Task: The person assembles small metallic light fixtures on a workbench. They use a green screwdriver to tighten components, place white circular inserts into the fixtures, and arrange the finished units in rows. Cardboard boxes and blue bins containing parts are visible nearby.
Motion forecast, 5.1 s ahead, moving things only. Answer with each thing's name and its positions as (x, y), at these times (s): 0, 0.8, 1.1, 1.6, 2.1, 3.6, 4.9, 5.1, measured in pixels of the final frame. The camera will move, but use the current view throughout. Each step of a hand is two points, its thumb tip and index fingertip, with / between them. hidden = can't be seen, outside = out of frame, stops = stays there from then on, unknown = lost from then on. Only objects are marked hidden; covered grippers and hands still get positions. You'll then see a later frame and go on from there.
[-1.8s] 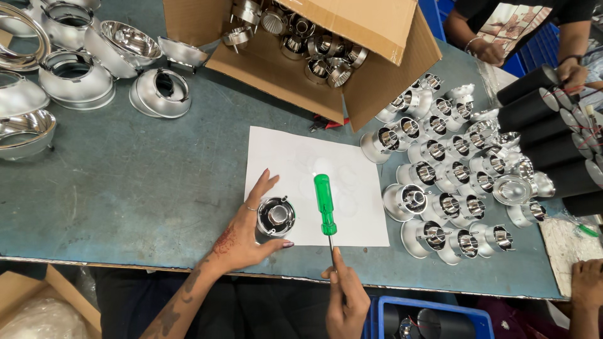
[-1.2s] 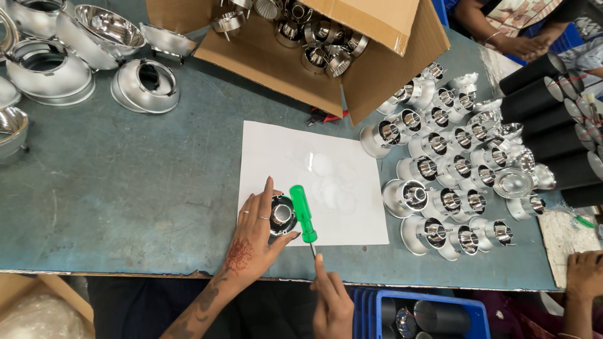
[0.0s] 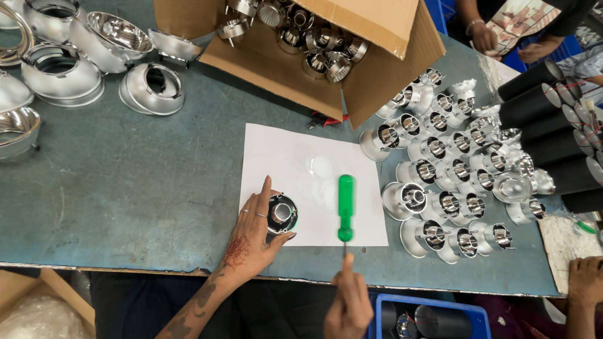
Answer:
green-handled screwdriver: (346, 221) (320, 228) (284, 229) (326, 214) (312, 212) (449, 286) (374, 175) (374, 175)
assembled silver light fixture: (280, 214) (281, 216) (283, 215) (283, 216) (282, 217) (463, 203) stops
left hand: (294, 234)/(266, 177) (295, 242)/(246, 173) (289, 236)/(237, 173) (295, 241)/(238, 173) (295, 240)/(244, 171) (442, 206)/(465, 163) (182, 105)/(160, 57) (191, 98)/(160, 48)
right hand: (344, 284)/(349, 254) (335, 289)/(337, 265) (325, 301)/(309, 268) (342, 293)/(338, 250) (334, 282)/(328, 244) (413, 302)/(429, 290) (338, 184)/(338, 168) (217, 234)/(181, 215)

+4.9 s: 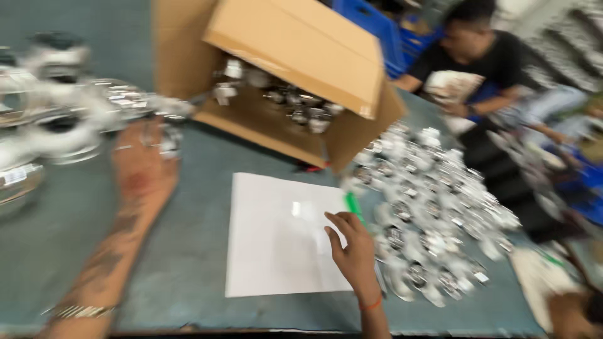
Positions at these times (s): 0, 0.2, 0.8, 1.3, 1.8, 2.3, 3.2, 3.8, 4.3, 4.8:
silver reflector cone: (162, 139) (162, 139) (157, 150) (186, 147) (268, 214) (263, 212) (265, 210) (268, 215) stops
translucent white disc: hidden hidden hidden hidden (306, 184) (270, 211) (270, 213) (271, 218) stops
left hand: (174, 160)/(157, 119) (183, 153)/(158, 111) (186, 158)/(142, 108) (186, 161)/(148, 115) (258, 246)/(276, 184) (263, 242)/(263, 168) (270, 238)/(267, 173) (273, 247)/(270, 176) stops
right hand: (326, 231)/(325, 216) (208, 292)/(174, 275) (279, 184)/(272, 173) (288, 215)/(284, 189) (299, 187)/(295, 179) (275, 207)/(269, 185) (276, 216)/(280, 194) (276, 215)/(275, 204) (274, 215)/(274, 201) (270, 217)/(276, 199)

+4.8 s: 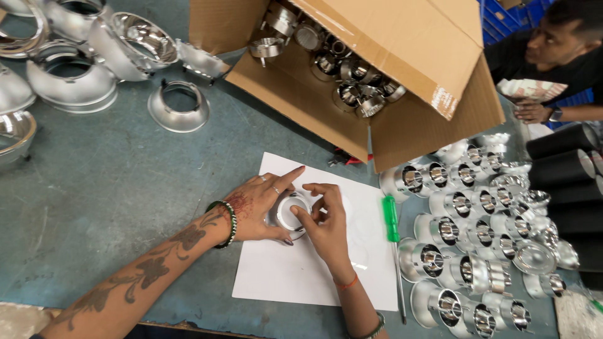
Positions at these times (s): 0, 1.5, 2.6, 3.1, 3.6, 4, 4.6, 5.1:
silver reflector cone: (290, 214) (281, 197) (237, 131) stops
silver reflector cone: (179, 105) (179, 105) (179, 105) (179, 105) (179, 105) (179, 105) (162, 116) (263, 232)
translucent white disc: (293, 212) (287, 195) (241, 124) stops
left hand: (287, 243)/(300, 165) (278, 215)/(287, 152) unknown
right hand: (292, 210)/(303, 191) (280, 211)/(286, 202) (294, 203)/(296, 194) (341, 196)/(350, 192) (331, 207)/(345, 197) (327, 206)/(333, 191) (338, 201)/(341, 199) (340, 203)/(347, 184)

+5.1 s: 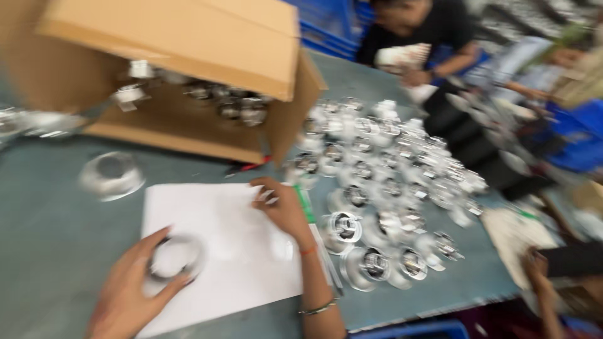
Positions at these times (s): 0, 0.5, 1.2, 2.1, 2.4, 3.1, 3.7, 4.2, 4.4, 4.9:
silver reflector cone: (175, 259) (170, 266) (173, 255) (174, 254) (175, 256) (178, 255) (176, 254) (147, 214) (110, 157) (105, 164)
translucent white disc: hidden (236, 181) (180, 238) (172, 249) (175, 252) (176, 252) (173, 250) (142, 208) (107, 150) (103, 154)
left hand: (188, 278)/(164, 235) (175, 276)/(159, 236) (191, 273)/(157, 218) (196, 275)/(161, 216) (198, 277)/(162, 219) (194, 274)/(175, 237) (195, 273)/(176, 233) (169, 232)/(129, 190) (137, 174)/(88, 121) (28, 192)/outside
right hand: (250, 205)/(250, 185) (246, 199)/(239, 178) (194, 229)/(190, 211) (184, 247)/(187, 235) (183, 253)/(189, 236) (188, 242)/(188, 225) (191, 227)/(187, 226) (207, 205)/(202, 207) (206, 203)/(202, 206) (218, 224)/(223, 197)

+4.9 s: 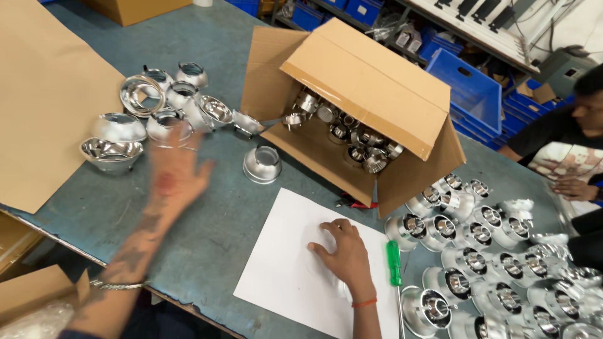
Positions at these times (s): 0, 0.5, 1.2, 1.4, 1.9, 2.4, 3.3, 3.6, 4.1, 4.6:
silver reflector cone: (112, 154) (134, 179) (276, 255) (275, 255) (277, 263) (278, 260) (277, 254) (276, 253) (277, 253) (279, 229)
translucent white disc: hidden hidden hidden (318, 273) (324, 235) (286, 243) (279, 250) (279, 250) (280, 250) (282, 225)
left hand: (211, 165)/(197, 131) (150, 190)/(141, 185) (265, 241)/(262, 223) (276, 262)/(272, 225) (281, 290)/(286, 233) (280, 290)/(288, 224) (282, 285)/(283, 212) (282, 286)/(284, 213) (281, 286)/(287, 215) (281, 249)/(284, 198)
right hand: (311, 246)/(323, 225) (325, 259)/(330, 239) (311, 277)/(318, 254) (313, 286)/(319, 253) (325, 237)/(324, 226) (294, 247)/(296, 223) (284, 258)/(287, 239) (285, 259)/(289, 239) (287, 254)/(289, 236) (324, 235)/(332, 222)

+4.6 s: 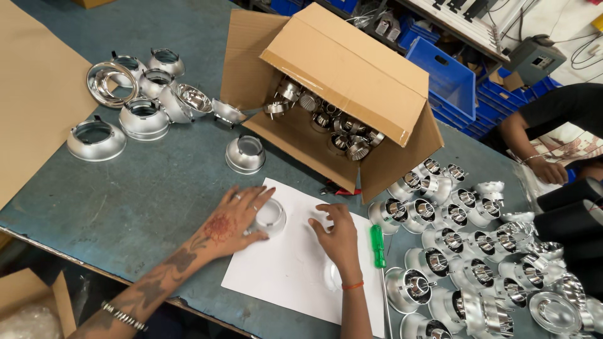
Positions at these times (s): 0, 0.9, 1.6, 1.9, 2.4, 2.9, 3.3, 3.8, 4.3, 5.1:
silver reflector cone: (266, 217) (261, 188) stops
silver reflector cone: (96, 140) (108, 150) (263, 249) (260, 248) (255, 242) stops
translucent white disc: (269, 212) (264, 182) stops
translucent white disc: hidden hidden (300, 214) (280, 227) (278, 229) (281, 224) (271, 230) (259, 240) stops
left hand: (268, 237)/(270, 186) (128, 163)/(108, 150) (273, 277)/(266, 215) (274, 277)/(262, 208) (271, 268)/(252, 203) (268, 265)/(251, 204) (267, 270)/(256, 206) stops
right hand: (310, 221)/(318, 208) (306, 224)/(323, 209) (301, 220)/(305, 207) (283, 231)/(288, 219) (285, 223)/(283, 219) (290, 228)/(285, 208) (282, 227)/(279, 221) (267, 236)/(267, 225) (263, 238)/(260, 227) (257, 247)/(264, 222)

